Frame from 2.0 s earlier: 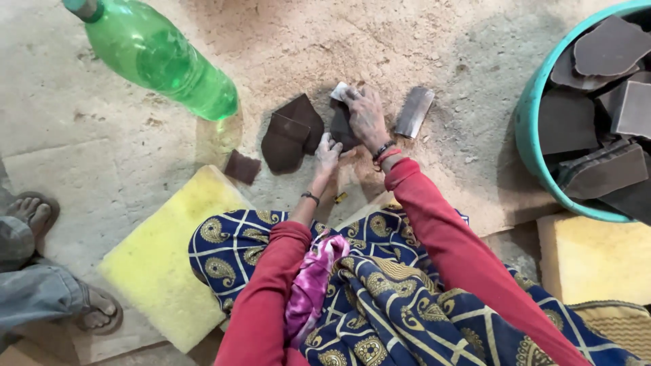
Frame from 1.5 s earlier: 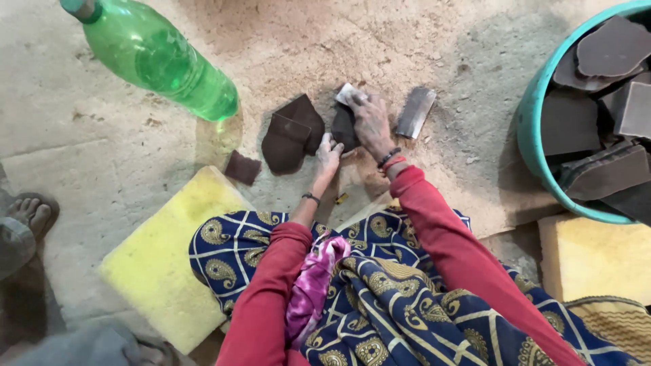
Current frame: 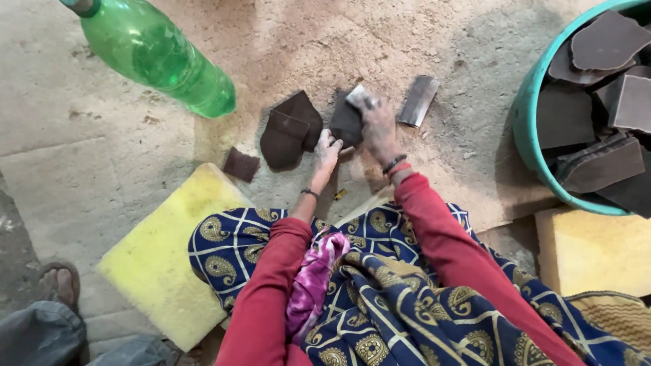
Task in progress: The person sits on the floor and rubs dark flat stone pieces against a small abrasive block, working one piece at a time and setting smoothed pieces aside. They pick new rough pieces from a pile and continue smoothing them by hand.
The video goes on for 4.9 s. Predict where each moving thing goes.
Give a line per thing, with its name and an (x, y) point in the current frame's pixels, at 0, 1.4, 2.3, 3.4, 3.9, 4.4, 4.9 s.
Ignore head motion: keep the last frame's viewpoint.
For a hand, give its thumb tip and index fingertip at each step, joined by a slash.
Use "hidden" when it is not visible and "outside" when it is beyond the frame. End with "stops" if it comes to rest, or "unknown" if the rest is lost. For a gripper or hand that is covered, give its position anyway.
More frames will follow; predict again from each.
small whitish-grey abrasive block: (360, 100) (348, 129) (365, 105) (374, 99) (375, 99) (374, 99) (348, 102)
right hand: (365, 121)/(354, 101) (347, 151)/(343, 125) (368, 124)/(354, 101) (371, 120)/(366, 97) (372, 117)/(368, 98) (369, 116)/(365, 104) (354, 121)/(345, 99)

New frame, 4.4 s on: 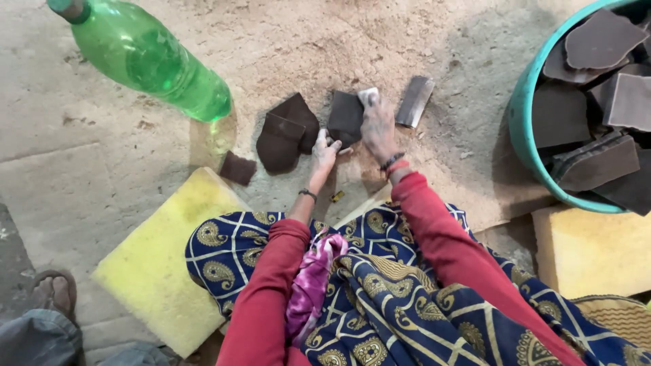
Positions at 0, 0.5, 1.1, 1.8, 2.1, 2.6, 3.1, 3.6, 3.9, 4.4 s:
dark flat arch-shaped stone piece: (347, 117) (346, 123) (347, 118) (345, 122) (349, 118) (348, 118) (349, 118) (353, 131) (361, 140) (367, 150)
small whitish-grey abrasive block: (370, 100) (345, 103) (329, 128) (342, 95) (342, 130) (349, 127) (347, 126) (397, 88) (389, 90) (371, 91)
left hand: (343, 135)/(334, 126) (341, 137)/(333, 131) (338, 134)/(331, 122) (342, 137)/(333, 132) (342, 138)/(335, 132) (341, 139)/(332, 135) (342, 138)/(333, 132) (347, 141)/(338, 132) (359, 144)/(341, 108) (364, 149)/(348, 136)
right hand: (365, 117)/(361, 104) (350, 122)/(341, 100) (335, 147)/(322, 121) (349, 107)/(333, 87) (348, 156)/(337, 128) (356, 150)/(342, 125) (355, 158)/(340, 125) (402, 76)/(399, 71) (397, 81)/(395, 77) (375, 93)/(378, 91)

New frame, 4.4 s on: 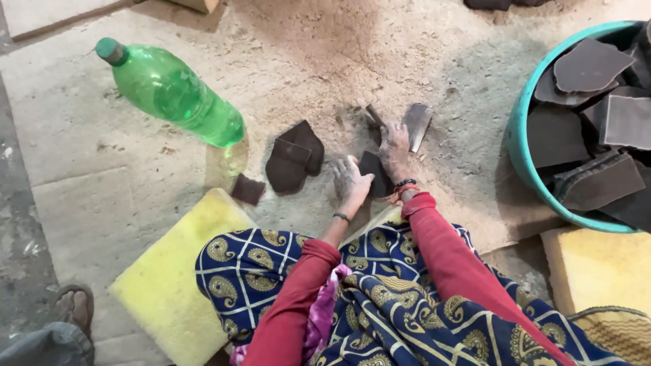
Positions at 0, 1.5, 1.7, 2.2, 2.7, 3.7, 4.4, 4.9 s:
dark flat arch-shaped stone piece: (374, 174) (358, 151) stops
small whitish-grey abrasive block: (376, 118) (351, 147) (361, 145) (360, 154) (359, 154) (355, 152) (366, 151) (372, 155)
left hand: (371, 173)/(356, 161) (357, 163)/(356, 154) (357, 166)/(354, 156) (359, 164)/(358, 157) (359, 162)/(357, 156) (357, 165)/(356, 158) (360, 169)/(355, 156) (362, 169)/(357, 159)
right hand: (380, 120)/(382, 118) (363, 165)/(348, 147) (372, 165)/(359, 145) (364, 176)/(359, 153) (364, 175)/(357, 154) (362, 170)/(353, 150) (374, 173)/(365, 153) (378, 178)/(372, 154)

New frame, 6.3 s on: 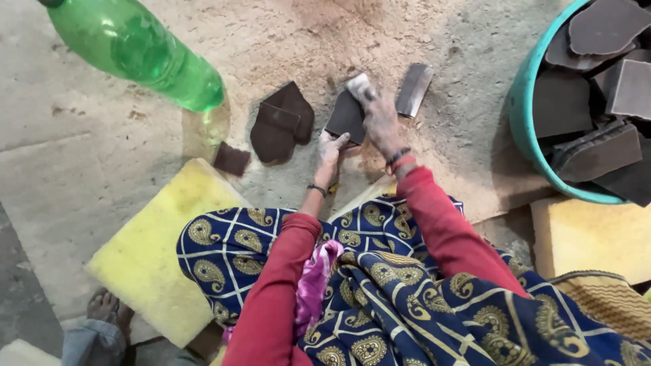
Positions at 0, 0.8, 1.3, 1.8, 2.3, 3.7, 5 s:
small whitish-grey abrasive block: (361, 88) (341, 106) (334, 108) (369, 118) (327, 115) (353, 82) (365, 114)
right hand: (366, 111)/(354, 90) (354, 128)/(340, 106) (350, 131)/(336, 110) (370, 145)/(371, 116) (336, 136)/(324, 116) (356, 107)/(351, 84) (366, 137)/(365, 111)

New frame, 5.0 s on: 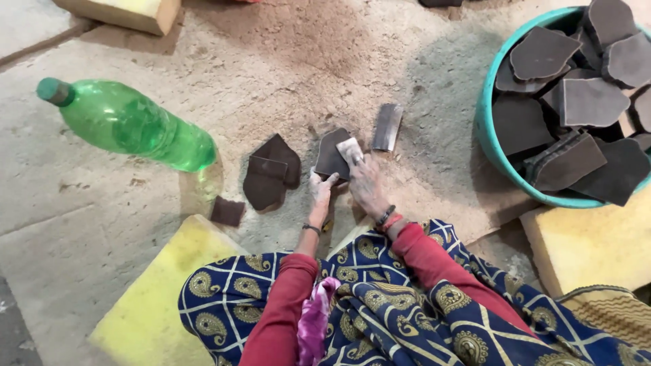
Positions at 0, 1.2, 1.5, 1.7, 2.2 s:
small whitish-grey abrasive block: (351, 153) (345, 131) (316, 151) (329, 134) (339, 143)
left hand: (340, 170)/(329, 160) (340, 171)/(332, 161) (334, 164)/(325, 145) (337, 171)/(328, 157) (339, 173)/(331, 162)
right hand: (355, 174)/(350, 149) (347, 151)/(341, 127) (326, 167)/(314, 147) (337, 155)/(330, 143) (352, 166)/(335, 147)

